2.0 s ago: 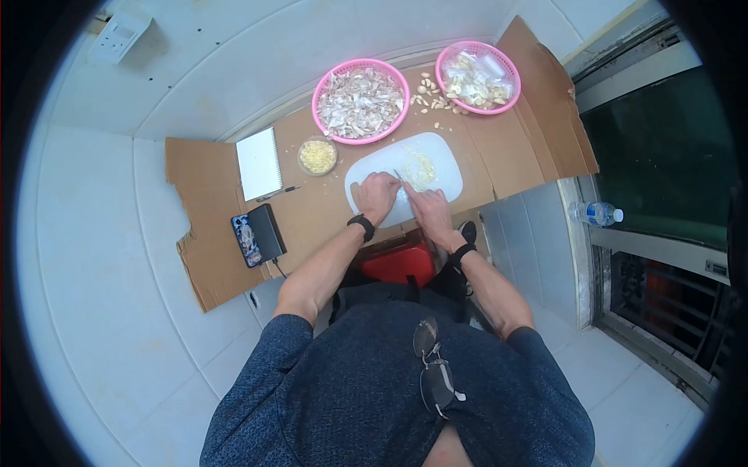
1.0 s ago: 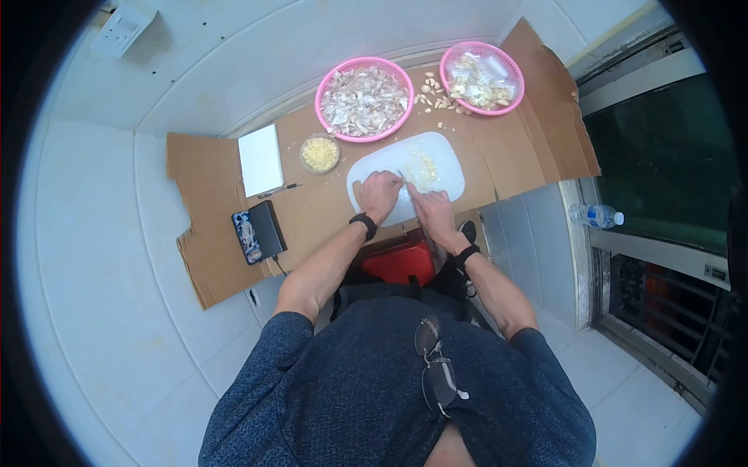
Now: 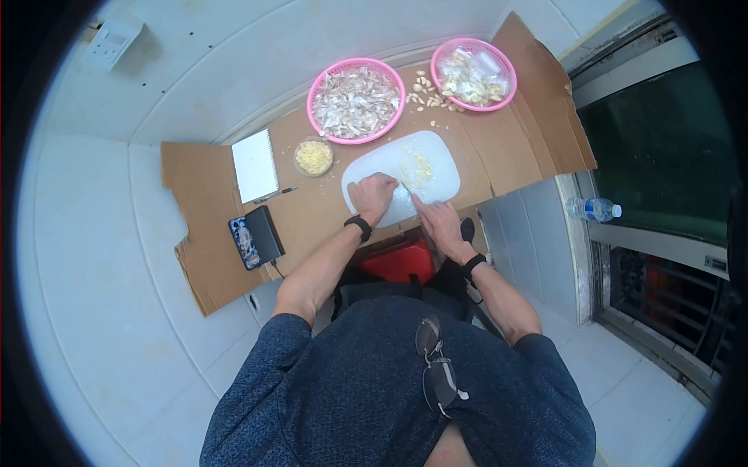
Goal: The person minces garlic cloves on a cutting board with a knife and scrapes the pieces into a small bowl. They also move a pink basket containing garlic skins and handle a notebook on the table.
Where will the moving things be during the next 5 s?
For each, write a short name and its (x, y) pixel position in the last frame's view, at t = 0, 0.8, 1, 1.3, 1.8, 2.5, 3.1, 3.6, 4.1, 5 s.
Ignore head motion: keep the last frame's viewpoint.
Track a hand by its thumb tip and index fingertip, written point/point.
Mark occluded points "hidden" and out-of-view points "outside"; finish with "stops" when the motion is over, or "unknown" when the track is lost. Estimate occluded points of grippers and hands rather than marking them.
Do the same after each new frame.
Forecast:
small kitchen knife: (408, 190) (398, 179) (405, 187) (409, 186) (399, 183) (410, 187) (396, 179) (406, 189) (397, 181) (398, 181)
right hand: (422, 215)/(416, 195) (411, 201)/(404, 182) (418, 207)/(410, 188) (420, 210)/(415, 189) (410, 205)/(405, 185) (421, 209)/(415, 190) (411, 200)/(402, 181) (424, 213)/(414, 192) (411, 202)/(403, 183) (414, 204)/(406, 184)

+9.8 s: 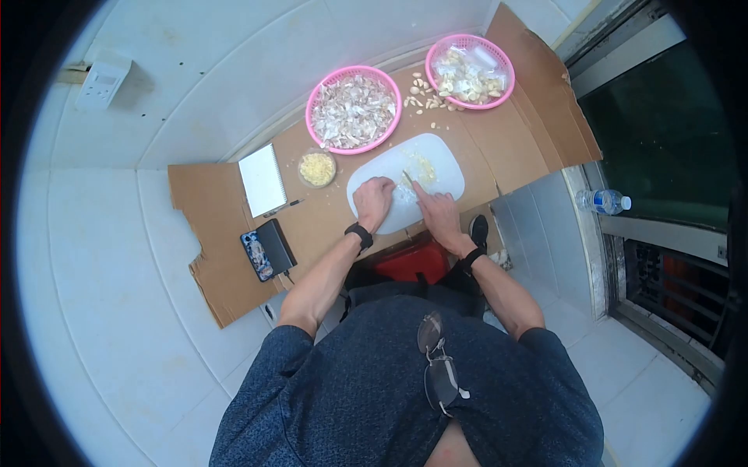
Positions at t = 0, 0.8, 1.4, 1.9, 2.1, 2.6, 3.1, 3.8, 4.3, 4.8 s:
small kitchen knife: (409, 179) (410, 180) (411, 182) (405, 185) (404, 183) (406, 185) (401, 185) stops
left hand: (393, 185)/(390, 184) (386, 212)/(378, 180) (384, 211)/(378, 184) (384, 211)/(378, 184) (378, 206)/(378, 185) stops
right hand: (420, 203)/(416, 182) (421, 204)/(416, 183) (421, 205)/(415, 186) (419, 208)/(412, 189) (417, 207)/(410, 187) (417, 208)/(411, 189) (412, 208)/(405, 188) stops

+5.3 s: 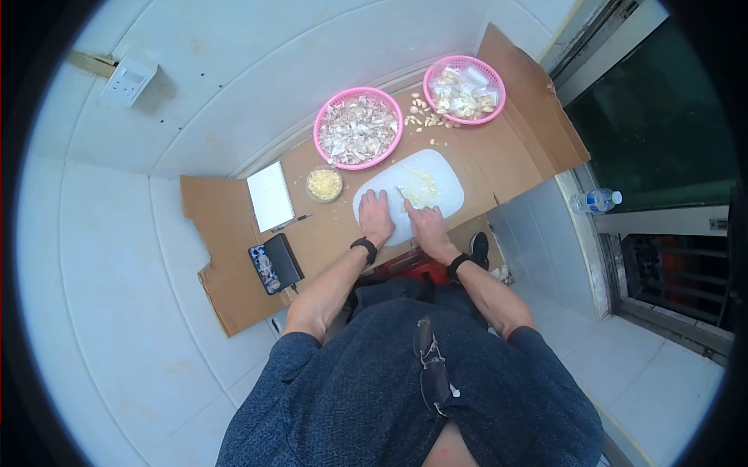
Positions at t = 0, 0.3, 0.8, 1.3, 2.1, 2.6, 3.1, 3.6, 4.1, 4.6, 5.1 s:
right hand: (413, 219)/(406, 199) (412, 216)/(407, 196) (414, 215)/(408, 195) (418, 216)/(413, 198) (424, 217)/(419, 198) (424, 216)/(420, 195) (423, 218)/(418, 199) (422, 220)/(416, 201) (417, 230)/(409, 207) stops

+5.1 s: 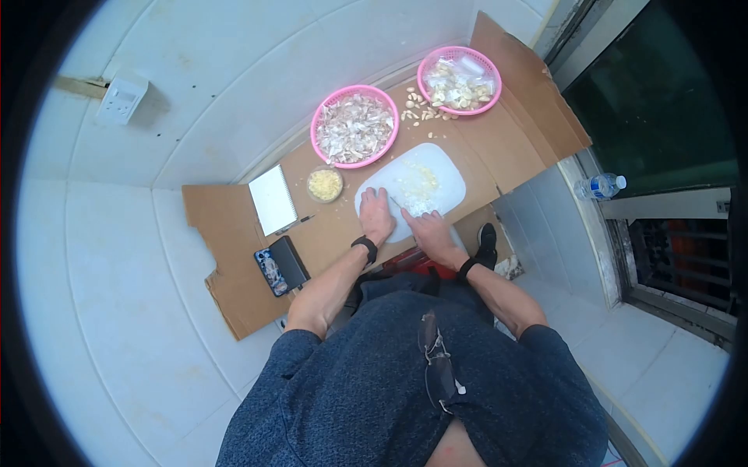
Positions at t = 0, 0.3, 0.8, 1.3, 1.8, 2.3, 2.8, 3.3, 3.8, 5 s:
small kitchen knife: (397, 204) (401, 204) (404, 202) (410, 197) (414, 192) (417, 190) (415, 190) (403, 187) stops
right hand: (417, 230)/(406, 208) (417, 230)/(407, 209) (420, 229)/(411, 206) (425, 221)/(417, 201) (425, 217)/(418, 197) (428, 215)/(421, 194) (424, 213)/(419, 195) (412, 209)/(405, 192) stops

